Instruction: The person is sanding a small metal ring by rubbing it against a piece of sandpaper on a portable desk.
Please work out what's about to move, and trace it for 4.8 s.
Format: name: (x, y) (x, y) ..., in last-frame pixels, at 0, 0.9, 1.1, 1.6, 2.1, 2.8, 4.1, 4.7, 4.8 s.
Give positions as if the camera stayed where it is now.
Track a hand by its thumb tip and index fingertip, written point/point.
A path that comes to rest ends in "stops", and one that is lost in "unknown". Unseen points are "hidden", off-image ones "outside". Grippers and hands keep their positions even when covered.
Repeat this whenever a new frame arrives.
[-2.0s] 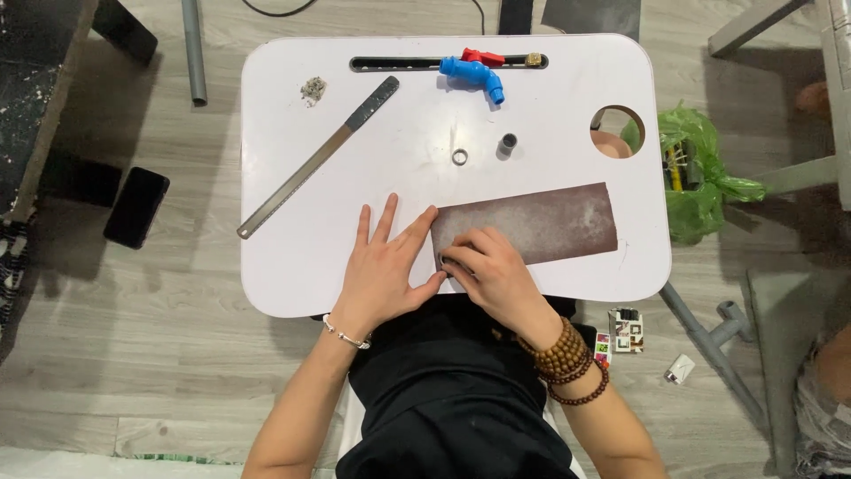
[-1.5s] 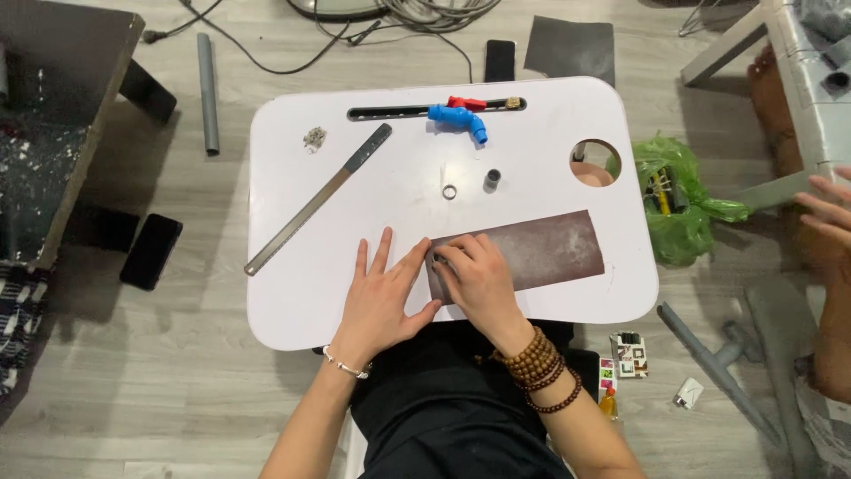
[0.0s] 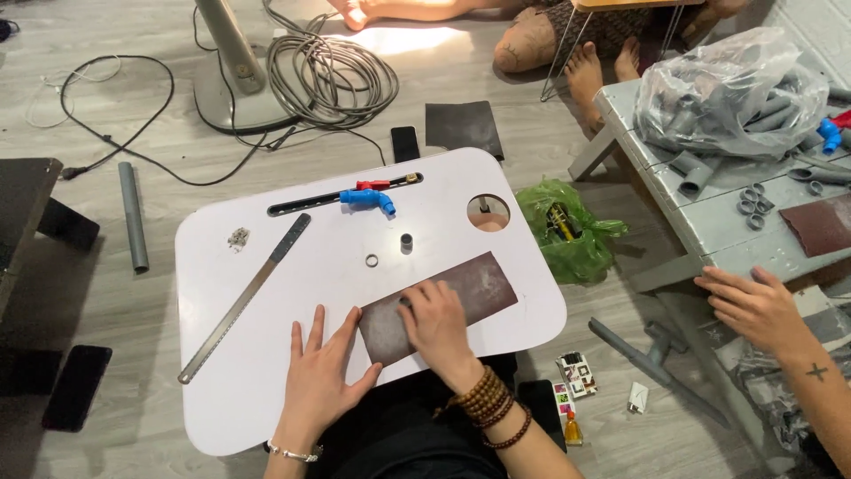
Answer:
small grey ring: (404, 302) (358, 338) (361, 342) (361, 339) (362, 343) (378, 321) (393, 311) (393, 300) (455, 272)
right hand: (405, 305)/(405, 294) (387, 337)/(382, 325) (363, 354)/(360, 334) (371, 340)/(376, 340) (362, 346)/(361, 339) (376, 327)/(374, 315) (393, 315)/(398, 308) (389, 303)/(398, 298) (445, 281)/(454, 279)

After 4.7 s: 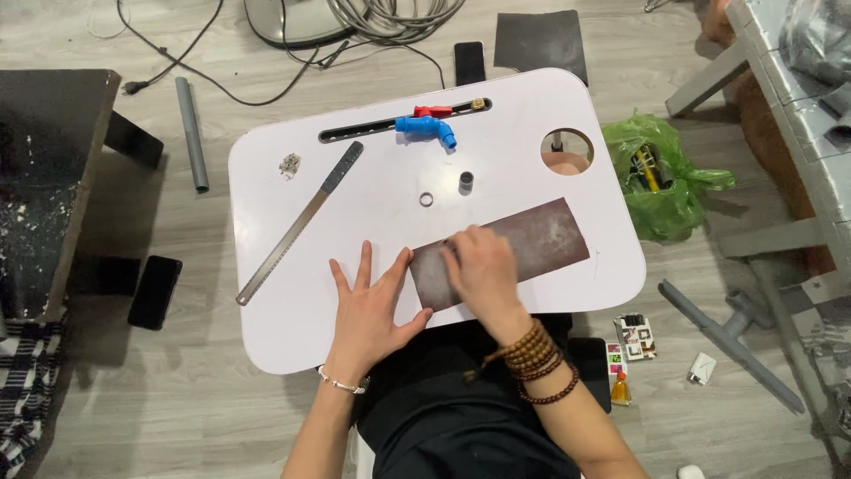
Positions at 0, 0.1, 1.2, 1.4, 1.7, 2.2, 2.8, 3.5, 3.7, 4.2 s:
small grey ring: (447, 246) (517, 221) (437, 267) (509, 238) (511, 233) (488, 251) (471, 269) (480, 270) (532, 256) (461, 288)
right hand: (443, 250)/(453, 245) (506, 231)/(516, 229) (437, 272)/(449, 266) (502, 248)/(513, 243) (503, 243)/(516, 238) (482, 258)/(493, 253) (467, 274)/(478, 267) (478, 272)/(487, 267) (529, 261)/(538, 258) (462, 291)/(470, 285)

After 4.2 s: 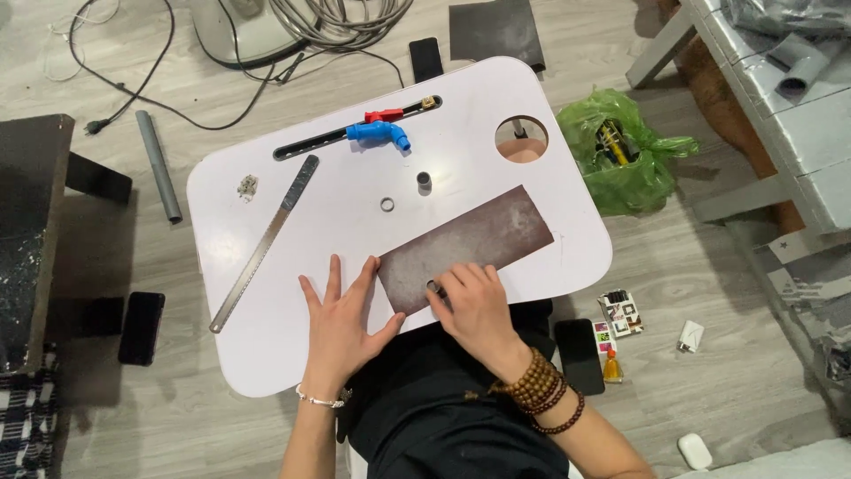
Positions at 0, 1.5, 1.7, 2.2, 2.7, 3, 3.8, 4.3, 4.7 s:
small grey ring: (432, 286) (529, 234) (479, 252) (476, 268) (454, 278) (442, 283) (543, 234) (507, 228) (413, 256)
right hand: (431, 289)/(439, 282) (518, 240)/(531, 239) (472, 257)/(481, 253) (470, 276)/(478, 270) (448, 285)/(456, 279) (439, 288)/(447, 281) (531, 238)/(543, 237) (499, 235)/(510, 233) (409, 260)/(419, 257)

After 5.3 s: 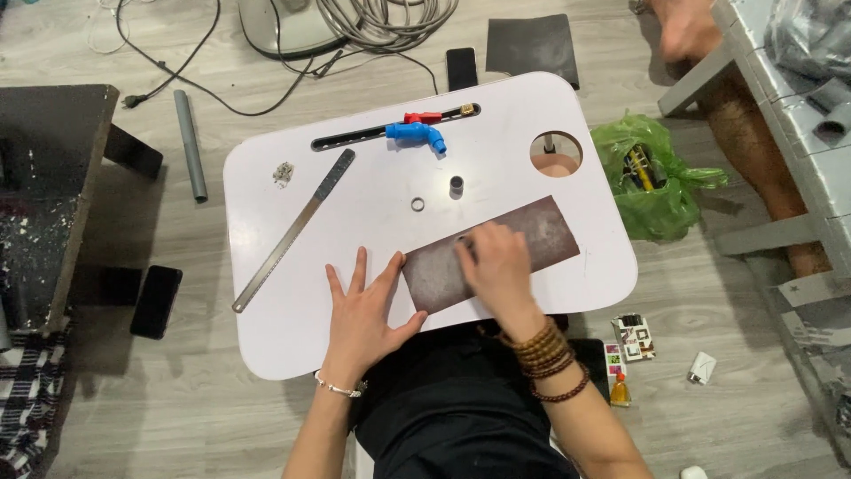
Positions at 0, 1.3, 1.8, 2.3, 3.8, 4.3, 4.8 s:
small grey ring: (463, 241) (426, 247) (467, 234) (460, 234) (416, 250) (409, 255) (439, 242)
reddish-brown sandpaper sheet: (489, 254) (458, 251) (482, 249) stops
right hand: (457, 248)/(466, 245) (427, 248)/(438, 246) (459, 242)/(470, 235) (450, 242)/(462, 239) (413, 252)/(425, 250) (407, 255)/(420, 256) (432, 248)/(443, 244)

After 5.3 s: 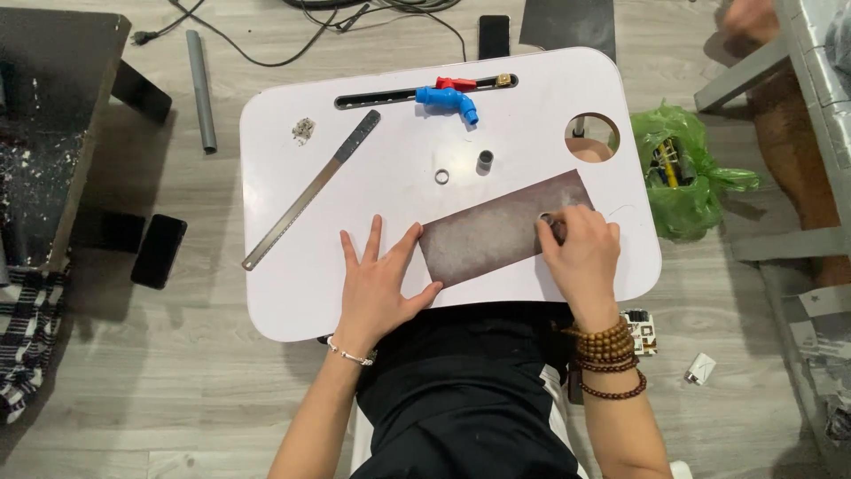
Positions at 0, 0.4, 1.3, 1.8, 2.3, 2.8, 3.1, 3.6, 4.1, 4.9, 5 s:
small grey ring: (545, 220) (464, 269) (540, 246) (540, 239) (542, 250) (488, 245) (456, 240) (432, 249) (445, 238) (444, 244) (487, 231)
reddish-brown sandpaper sheet: (507, 229) (510, 232) (511, 230) (509, 226) (492, 221) (491, 221) (491, 221) (495, 217) (496, 222) (493, 226) (491, 232)
left hand: (442, 286)/(415, 225) (442, 288)/(416, 227) (441, 287)/(416, 228) (442, 286)/(416, 225) (416, 266)/(402, 217) (424, 266)/(403, 219) (429, 268)/(406, 220) (428, 270)/(410, 218) (431, 271)/(411, 217) (425, 275)/(411, 223) (421, 276)/(409, 226)
right hand: (534, 226)/(546, 224) (460, 273)/(470, 269) (529, 252)/(541, 251) (532, 245)/(544, 244) (550, 260)/(539, 241) (488, 260)/(489, 237) (458, 245)/(454, 227) (426, 254)/(435, 245) (444, 238)/(457, 238) (446, 246)/(457, 242) (484, 233)/(497, 234)

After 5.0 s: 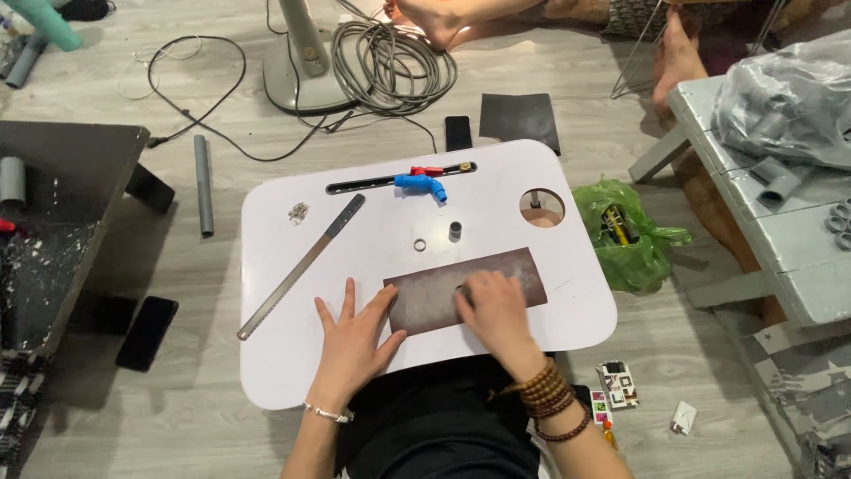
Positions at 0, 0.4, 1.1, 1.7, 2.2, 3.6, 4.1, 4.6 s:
small grey ring: (461, 290) (445, 299) hidden hidden hidden hidden hidden hidden
reddish-brown sandpaper sheet: (465, 291) (471, 294) (449, 298) (446, 301) (446, 303) (442, 314) (442, 309) (444, 307)
left hand: (405, 334)/(392, 289) (402, 324)/(402, 280) (429, 312)/(433, 298) (482, 303)/(483, 296) (496, 301)/(495, 293) (493, 297)/(492, 290) (486, 294)/(484, 287) (475, 301)/(473, 294)
right hand: (459, 292)/(470, 292) (442, 302)/(454, 296) (507, 320)/(511, 290) stops

